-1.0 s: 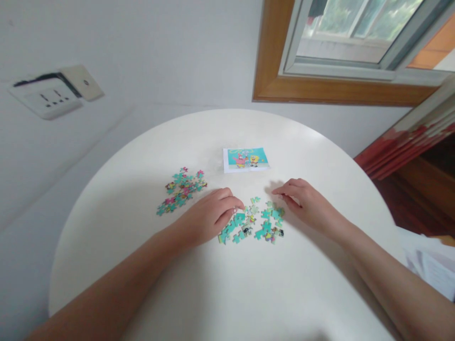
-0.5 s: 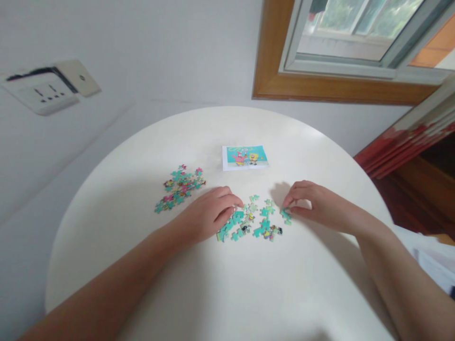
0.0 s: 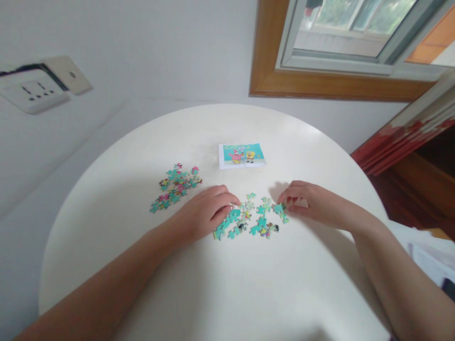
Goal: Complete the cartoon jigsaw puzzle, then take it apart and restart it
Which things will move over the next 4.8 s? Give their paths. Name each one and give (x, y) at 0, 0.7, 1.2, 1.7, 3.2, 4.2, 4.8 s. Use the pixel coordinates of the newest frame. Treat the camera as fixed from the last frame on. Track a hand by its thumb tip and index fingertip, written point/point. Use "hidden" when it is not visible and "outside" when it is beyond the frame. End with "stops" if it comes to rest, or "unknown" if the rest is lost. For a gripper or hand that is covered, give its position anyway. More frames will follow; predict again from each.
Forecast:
light green puzzle piece: (279, 208) (283, 190) (280, 193) stops
left hand: (228, 206)/(239, 206) (231, 207)/(239, 207) (230, 208)/(239, 206) (228, 206)/(238, 205) (230, 219)/(233, 217) (224, 227)/(229, 221) (231, 223)/(236, 218)
right hand: (291, 209)/(280, 207) (290, 193)/(288, 193) (293, 194)/(285, 191) (283, 207)/(276, 209) (287, 213)/(282, 217) (280, 225)/(269, 226) (280, 218)/(275, 222)

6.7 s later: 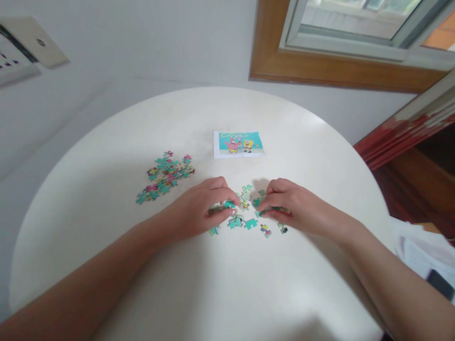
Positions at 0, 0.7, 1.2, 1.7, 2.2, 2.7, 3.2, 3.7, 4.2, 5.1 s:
light green puzzle piece: (278, 185) (278, 185) (278, 185) (278, 185) (279, 186) (277, 179) (227, 162) (225, 169) (225, 170) (228, 169)
turquoise puzzle piece: (258, 213) (254, 208) (227, 173) (221, 171) stops
left hand: (230, 210)/(238, 206) (235, 214)/(245, 208) (211, 179)/(218, 172) (210, 178)/(216, 172) (213, 168)/(219, 164) (212, 173)/(218, 168) (219, 176)/(219, 168) stops
right hand: (267, 214)/(261, 215) (263, 212)/(261, 215) (232, 170)/(230, 171) (289, 171)/(282, 172) (283, 189)/(276, 184) (278, 182)/(273, 178) (231, 165)/(232, 166) (227, 168)/(231, 169) (233, 167)/(231, 168) (293, 196)/(284, 194)

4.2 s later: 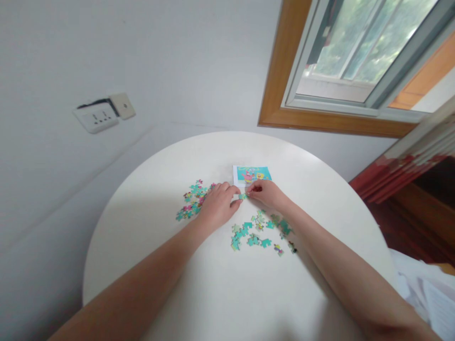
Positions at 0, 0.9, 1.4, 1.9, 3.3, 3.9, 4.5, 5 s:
green puzzle piece: (295, 228) (295, 228) (296, 233) (299, 233) (252, 195) stops
right hand: (250, 194)/(248, 195) (301, 220)/(293, 218) (306, 233)/(298, 232) (306, 233)/(299, 232) (256, 192)/(257, 198) (255, 193)/(257, 195) (257, 194)/(256, 195) (256, 196)/(253, 191)

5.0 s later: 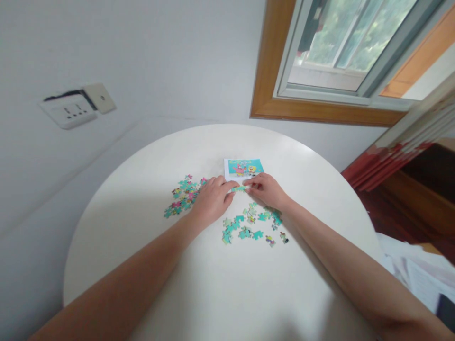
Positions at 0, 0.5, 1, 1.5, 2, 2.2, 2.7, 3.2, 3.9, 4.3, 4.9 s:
green puzzle piece: (242, 189) (243, 189) (259, 188) hidden hidden hidden hidden hidden (271, 187) stops
pale green puzzle piece: hidden hidden (253, 205) (255, 207) (252, 196) (247, 185) (244, 188) stops
left hand: (232, 193)/(237, 186) (234, 193)/(240, 191) (234, 193)/(241, 192) (233, 193)/(241, 191) (233, 194)/(241, 191) (233, 194)/(242, 192) (234, 194)/(242, 192) (234, 193)/(242, 190) (234, 195)/(245, 192) stops
right hand: (248, 189)/(244, 185) (244, 191)/(244, 188) (260, 189)/(260, 188) (260, 206)/(253, 206) (259, 198)/(254, 196) (250, 185)/(249, 185) (244, 184)/(248, 187) (249, 184)/(245, 185) (278, 174)/(271, 172) (275, 187)/(271, 186) (276, 190)/(270, 188)

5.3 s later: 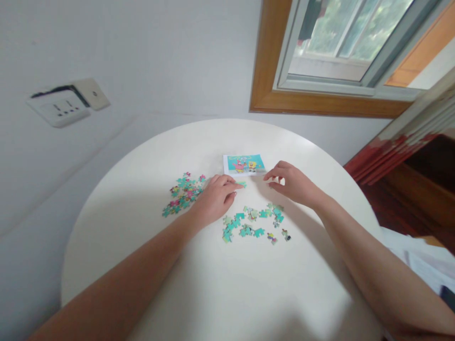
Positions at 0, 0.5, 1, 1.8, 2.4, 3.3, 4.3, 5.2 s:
turquoise and yellow puzzle piece: (227, 237) (227, 237) (229, 240) (225, 253) (257, 187) (258, 189) (252, 182) hidden
right hand: (271, 185)/(264, 183) (252, 220)/(243, 222) (236, 242)/(229, 241) (231, 256)/(226, 253) (260, 183)/(261, 189) (262, 190)/(260, 188) (254, 183)/(252, 183) (260, 208)/(252, 212)

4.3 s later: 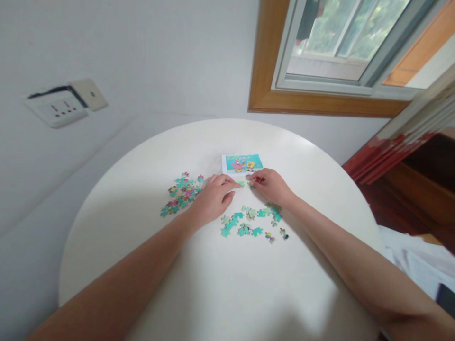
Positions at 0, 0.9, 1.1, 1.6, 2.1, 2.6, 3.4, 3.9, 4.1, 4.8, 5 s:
pale green puzzle piece: (245, 208) (245, 208) (245, 210) (246, 209) (246, 209) (247, 209) (256, 194) (255, 194) (255, 194) hidden hidden
green patterned puzzle piece: hidden hidden hidden hidden hidden hidden (260, 204) (259, 206) (259, 206) (255, 195) (248, 179)
right hand: (252, 183)/(250, 183) (258, 207)/(250, 211) (255, 214)/(246, 216) (269, 208)/(263, 216) (265, 206)/(258, 214) (255, 210)/(247, 207) (260, 190)/(257, 191) (268, 205)/(259, 205) (268, 205)/(260, 205) (261, 196)/(257, 197) (254, 178)/(252, 179)

